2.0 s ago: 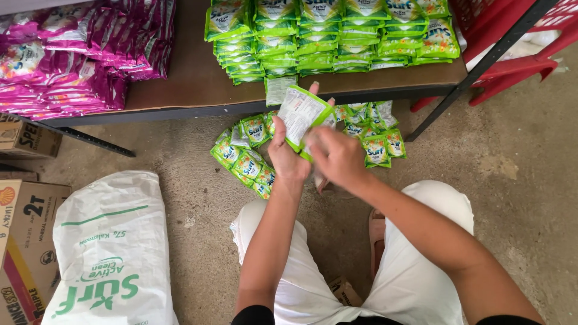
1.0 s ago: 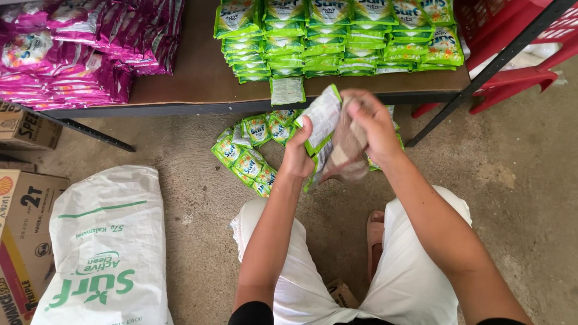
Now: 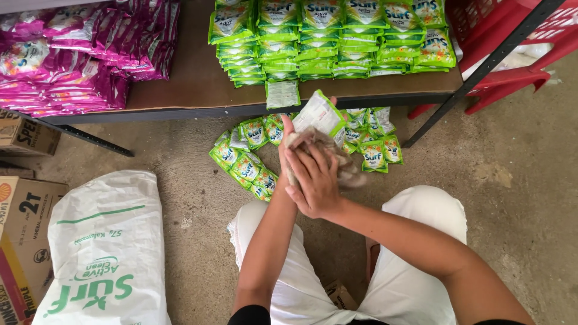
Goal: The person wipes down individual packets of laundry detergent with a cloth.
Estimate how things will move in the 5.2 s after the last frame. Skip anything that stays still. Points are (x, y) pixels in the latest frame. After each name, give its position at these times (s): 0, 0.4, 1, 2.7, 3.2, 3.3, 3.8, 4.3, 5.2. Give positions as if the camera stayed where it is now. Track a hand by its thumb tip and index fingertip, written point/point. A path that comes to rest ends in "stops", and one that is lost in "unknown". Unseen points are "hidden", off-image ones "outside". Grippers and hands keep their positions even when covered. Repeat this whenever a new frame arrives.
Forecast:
strip of green Surf detergent sachets: (319, 117) (315, 127) (313, 131) (361, 94) (362, 95) (361, 94) (359, 98) (348, 112) (326, 133)
brown striped cloth: (332, 155) (331, 156) (333, 166) (360, 133) (363, 134) (362, 134) (361, 135) (359, 151) (393, 118)
left hand: (279, 115)/(327, 105) (282, 117)/(324, 108) (291, 116)/(314, 126) unknown
right hand: (298, 175)/(301, 140) (341, 108)/(341, 90) (319, 143)/(316, 134) (377, 84)/(377, 83) (382, 83)/(379, 86) (381, 82)/(377, 86) (377, 87)/(369, 92) (355, 117)/(353, 114) (418, 74)/(416, 69)

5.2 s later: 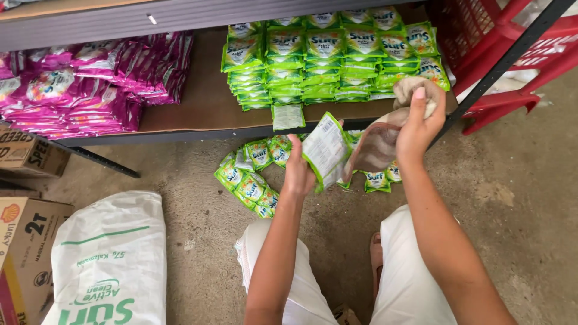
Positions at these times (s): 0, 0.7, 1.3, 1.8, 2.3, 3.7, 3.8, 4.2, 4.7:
strip of green Surf detergent sachets: (325, 149) (305, 144) (299, 136) (305, 147) (300, 155) (292, 141) (302, 147) (305, 142) (300, 155)
brown striped cloth: (387, 134) (333, 146) (341, 181) (332, 174) (335, 176) (312, 179) (317, 192) (320, 155) (333, 187)
left hand: (289, 135)/(329, 128) (275, 142)/(308, 118) (277, 140)/(309, 124) (270, 135)/(313, 123) (264, 136)/(298, 131) (268, 143)/(298, 123) (275, 144)/(306, 126) (285, 144)/(314, 128) (258, 138)/(299, 127)
right hand: (407, 95)/(405, 90) (327, 150)/(327, 125) (306, 176)/(307, 144) (323, 135)/(328, 113) (311, 140)/(313, 134) (312, 158)/(306, 133) (326, 146)/(320, 125) (317, 158)/(315, 133) (315, 144)/(316, 145)

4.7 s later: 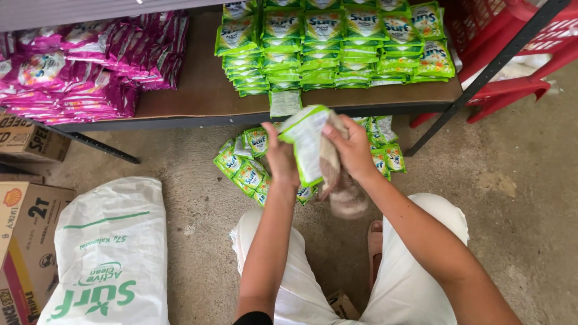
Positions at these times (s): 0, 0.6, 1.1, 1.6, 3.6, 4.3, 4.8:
strip of green Surf detergent sachets: (306, 143) (305, 134) (305, 131) (308, 130) (356, 121) (323, 131) (327, 121)
brown striped cloth: (340, 176) (360, 128) (326, 141) (333, 154) (349, 172) (357, 171) (366, 174)
left hand: (263, 125)/(306, 113) (290, 122)/(306, 106) (275, 123)/(306, 102) (298, 129)/(308, 102) (404, 299)/(404, 310) (329, 141)/(330, 130) (297, 135)/(321, 122)
right hand: (322, 132)/(323, 133) (375, 106)/(365, 101) (329, 135)/(329, 115) (343, 117)/(340, 110) (356, 112)/(349, 116) (356, 123)/(347, 131) (303, 172)/(296, 144)

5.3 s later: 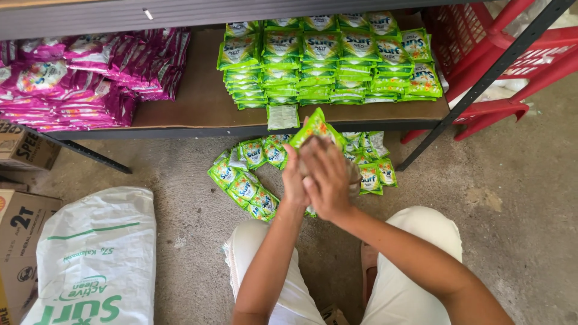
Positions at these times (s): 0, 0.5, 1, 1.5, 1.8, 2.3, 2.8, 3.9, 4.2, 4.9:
strip of green Surf detergent sachets: (316, 131) (313, 137) (320, 132) (300, 137) (302, 136) (320, 144) (318, 153) (303, 146) (293, 150) (302, 145)
brown striped cloth: (343, 172) (324, 153) (307, 167) (330, 179) (332, 186) (341, 180) (352, 162) (329, 176) (342, 190) (331, 172)
left hand: (284, 148)/(314, 131) (308, 147)/(322, 129) (289, 140)/(317, 135) (266, 132)/(300, 116) (285, 136)/(301, 125) (324, 151)/(323, 146) (288, 142)/(317, 136) (260, 142)/(301, 123) (247, 137)/(287, 119) (281, 150)/(303, 135)
right hand: (310, 175)/(310, 146) (305, 166)/(330, 123) (300, 189)/(305, 151) (332, 144)/(329, 126) (326, 140)/(322, 135) (338, 131)/(342, 127) (372, 117)/(367, 112) (325, 144)/(330, 125) (308, 157)/(307, 147) (297, 192)/(297, 156)

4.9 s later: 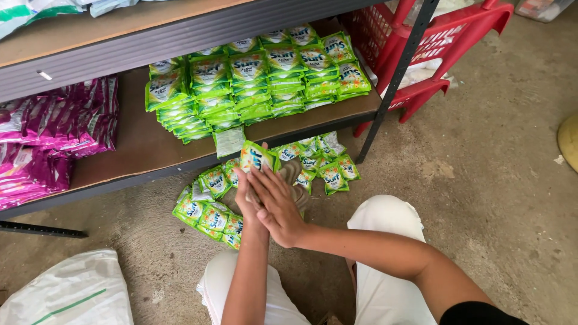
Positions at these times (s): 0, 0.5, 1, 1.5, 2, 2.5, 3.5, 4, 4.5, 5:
strip of green Surf detergent sachets: (258, 160) (267, 174) (254, 180) (256, 183) (263, 168) (256, 176) (283, 167) (267, 165) (266, 165) (251, 165)
brown striped cloth: (289, 179) (301, 198) (292, 181) (307, 172) (299, 180) (291, 198) (317, 150) (278, 163) (260, 200) (288, 191)
left hand: (238, 169)/(257, 149) (250, 172)/(273, 167) (221, 173)/(252, 146) (241, 174)/(260, 155) (239, 171)/(271, 148) (229, 164)/(262, 140) (243, 161)/(282, 145) (230, 169)/(271, 154) (227, 166)/(263, 143) (203, 166)/(244, 135)
right hand: (261, 207)/(253, 172) (283, 146)/(278, 142) (297, 146)/(283, 148) (260, 184)/(246, 162) (261, 210)/(247, 186) (291, 161)/(280, 149) (322, 123)/(314, 110) (278, 166)/(274, 162) (265, 202)/(261, 192) (271, 162)/(267, 157)

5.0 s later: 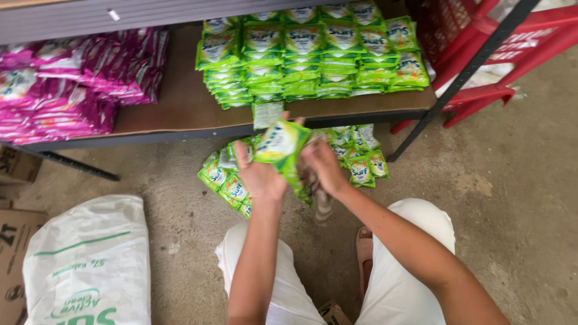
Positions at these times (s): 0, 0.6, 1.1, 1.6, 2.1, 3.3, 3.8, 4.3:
strip of green Surf detergent sachets: (283, 146) (307, 159) (299, 138) (293, 165) (303, 144) (307, 157) (313, 160) (324, 157)
brown striped cloth: (316, 181) (333, 165) (310, 167) (328, 196) (294, 173) (343, 186) stops
left hand: (236, 139)/(281, 115) (301, 152)/(315, 144) (280, 151)/(311, 139) (250, 139)/(292, 124) (276, 145)/(309, 133) (284, 144)/(317, 134) (290, 151)/(307, 145) (299, 149)/(307, 175)
right hand: (302, 147)/(298, 141) (317, 128)/(332, 117) (308, 160)/(304, 135) (320, 136)/(310, 145) (295, 177)/(294, 152) (334, 161)/(331, 114) (317, 178)/(304, 141) (330, 138)/(329, 135)

